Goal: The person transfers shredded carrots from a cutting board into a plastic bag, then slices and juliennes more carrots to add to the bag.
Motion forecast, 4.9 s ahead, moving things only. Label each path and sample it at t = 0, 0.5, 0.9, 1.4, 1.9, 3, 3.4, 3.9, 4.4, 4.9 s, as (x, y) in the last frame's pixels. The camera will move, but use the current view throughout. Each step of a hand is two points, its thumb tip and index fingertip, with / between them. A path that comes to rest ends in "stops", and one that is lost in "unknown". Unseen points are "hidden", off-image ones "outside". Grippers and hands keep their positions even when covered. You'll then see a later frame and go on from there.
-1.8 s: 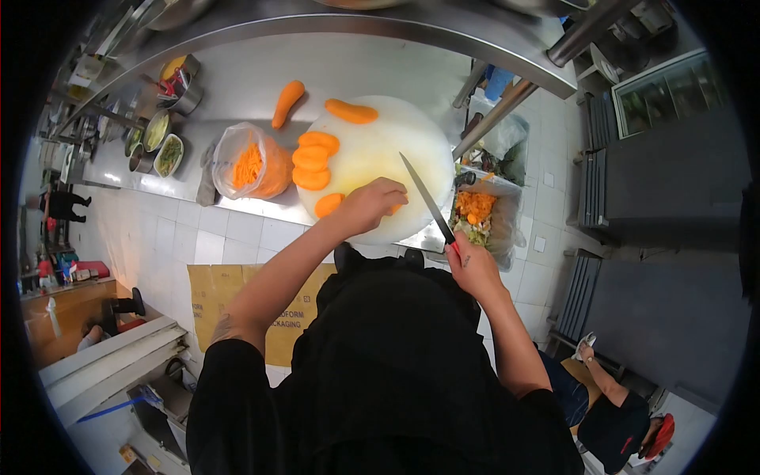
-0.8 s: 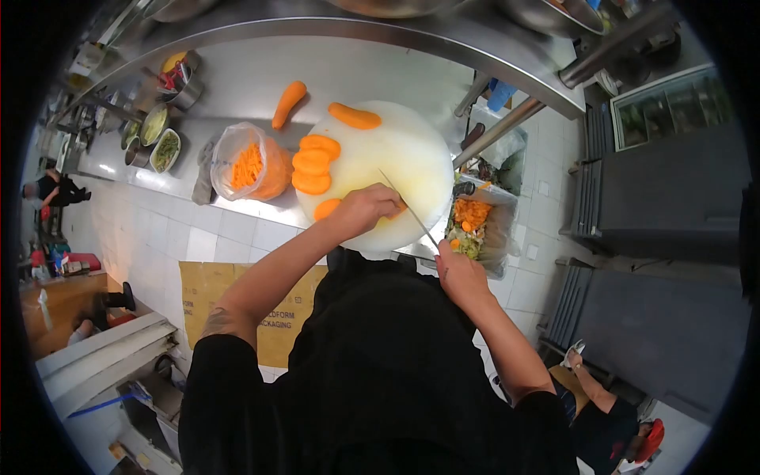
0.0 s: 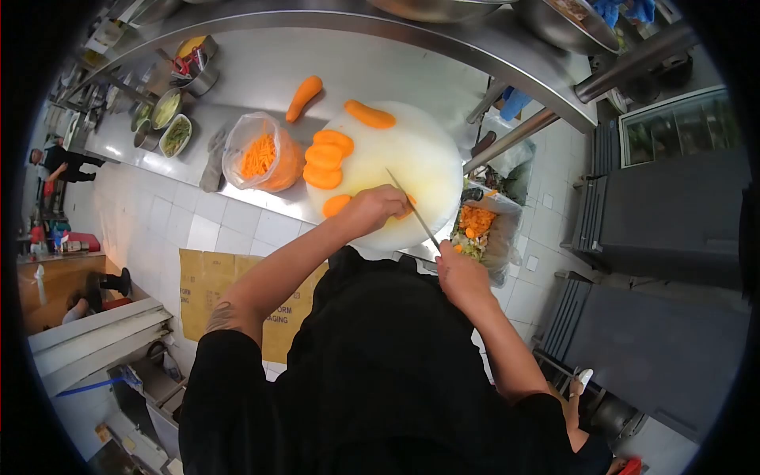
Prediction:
stack of carrot slices: (336, 207) (336, 207) (336, 207) (336, 207) (336, 207) (336, 207) (336, 207) (336, 207) (363, 208) (390, 209)
left hand: (391, 213)/(397, 215) (393, 213)/(399, 214) (394, 213)/(398, 214) (391, 216)/(397, 217) (390, 217)/(396, 218) (385, 219)/(396, 216) (385, 218)/(395, 216) (382, 221)/(392, 218) (361, 218)/(366, 202) (373, 219)/(391, 207)

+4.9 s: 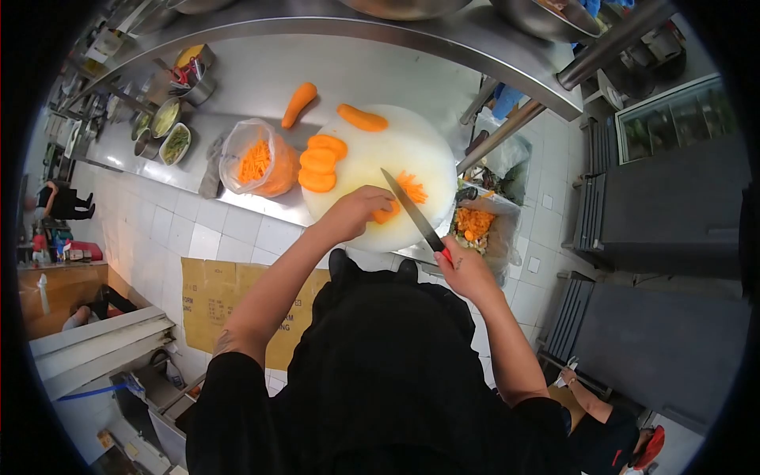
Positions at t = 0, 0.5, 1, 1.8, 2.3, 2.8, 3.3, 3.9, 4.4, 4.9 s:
red-handled kitchen knife: (419, 220) (411, 218) (404, 214) (401, 215) (399, 215) (398, 216) (398, 219) (396, 219) (393, 219) (390, 220)
right hand: (437, 255)/(447, 253) (431, 257)/(438, 256) (426, 254)/(433, 249) (421, 252)/(428, 250) (418, 254)/(426, 248) (416, 252)/(425, 249) (417, 256)/(426, 251) (414, 253)/(422, 250) stops

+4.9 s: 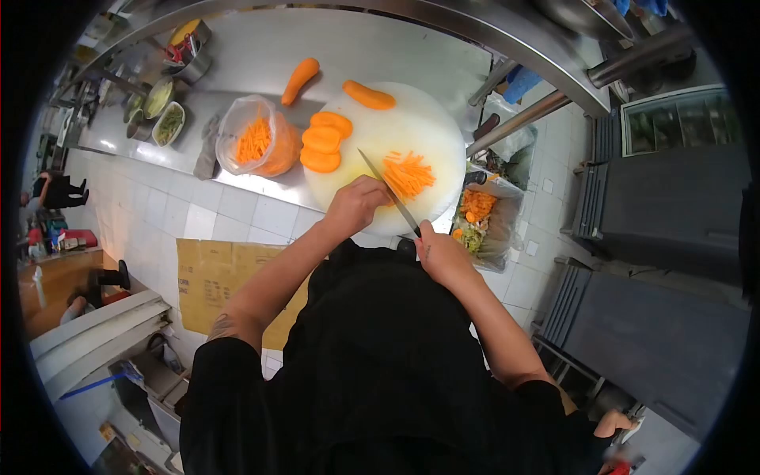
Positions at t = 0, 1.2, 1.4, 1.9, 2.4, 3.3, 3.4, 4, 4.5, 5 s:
red-handled kitchen knife: (398, 203) (398, 207) (396, 205) (399, 207) (402, 210) (434, 216) (437, 219) (440, 233) (409, 211) (418, 198)
stack of carrot slices: (322, 139) (322, 139) (322, 139) (322, 139) (322, 139) (322, 139) (322, 139) (323, 140) (325, 139) (384, 188)
left hand: (376, 201)/(384, 202) (377, 206)/(382, 205) (378, 204)/(382, 203) (378, 204)/(378, 206) (378, 204)/(378, 202) (414, 224)/(424, 193) (417, 224)/(429, 190) (335, 147)/(314, 128) (337, 145)/(318, 130) (390, 203)/(379, 181)
right hand: (418, 241)/(429, 236) (417, 245)/(427, 240) (416, 241)/(425, 236) (415, 243)/(428, 239) (418, 243)/(428, 240) (459, 259)/(454, 239) (464, 264)/(459, 244) (464, 274)/(465, 257) (437, 253)/(438, 242) (442, 239)/(446, 231)

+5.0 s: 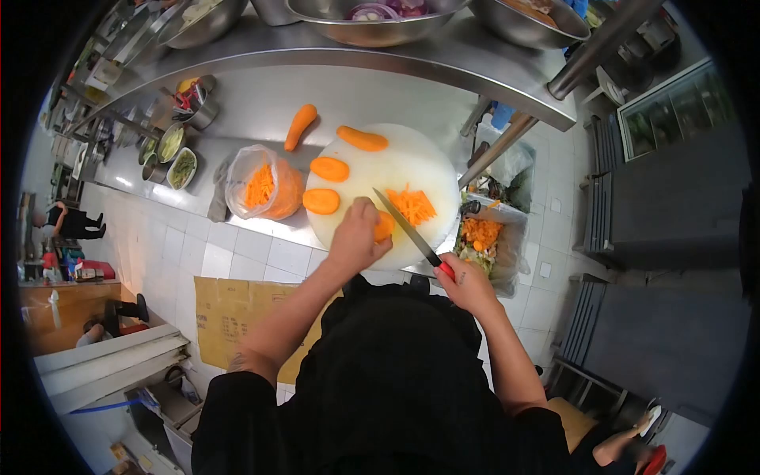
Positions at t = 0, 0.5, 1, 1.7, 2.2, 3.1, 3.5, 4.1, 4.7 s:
red-handled kitchen knife: (412, 233) (414, 236) (418, 241) (408, 235) (406, 235) (397, 230) (401, 236) stops
left hand: (386, 240)/(374, 220) (376, 244)/(376, 228) (381, 247)/(389, 235) (382, 246)/(391, 235) (382, 245)/(390, 234) (380, 244)/(386, 234) stops
right hand: (437, 270)/(442, 262) (434, 271)/(441, 265) (443, 275)/(451, 271) (430, 267)/(437, 265) (426, 268)/(434, 263) (419, 264)/(428, 260) stops

